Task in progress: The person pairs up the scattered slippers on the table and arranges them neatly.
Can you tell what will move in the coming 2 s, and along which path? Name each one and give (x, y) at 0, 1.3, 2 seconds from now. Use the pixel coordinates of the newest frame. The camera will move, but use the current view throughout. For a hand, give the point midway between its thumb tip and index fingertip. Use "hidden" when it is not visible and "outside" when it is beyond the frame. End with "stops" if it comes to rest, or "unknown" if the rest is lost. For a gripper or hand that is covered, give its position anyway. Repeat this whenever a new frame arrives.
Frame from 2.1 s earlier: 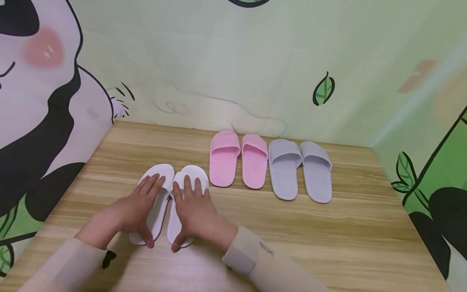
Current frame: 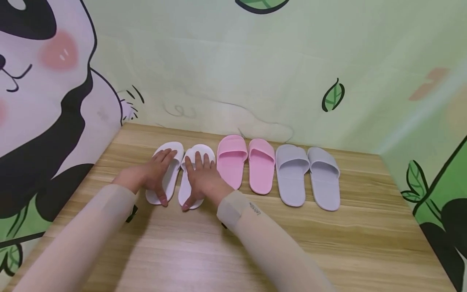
white slipper: (165, 173) (170, 158) (171, 157)
left hand: (176, 174) (181, 159) (182, 159)

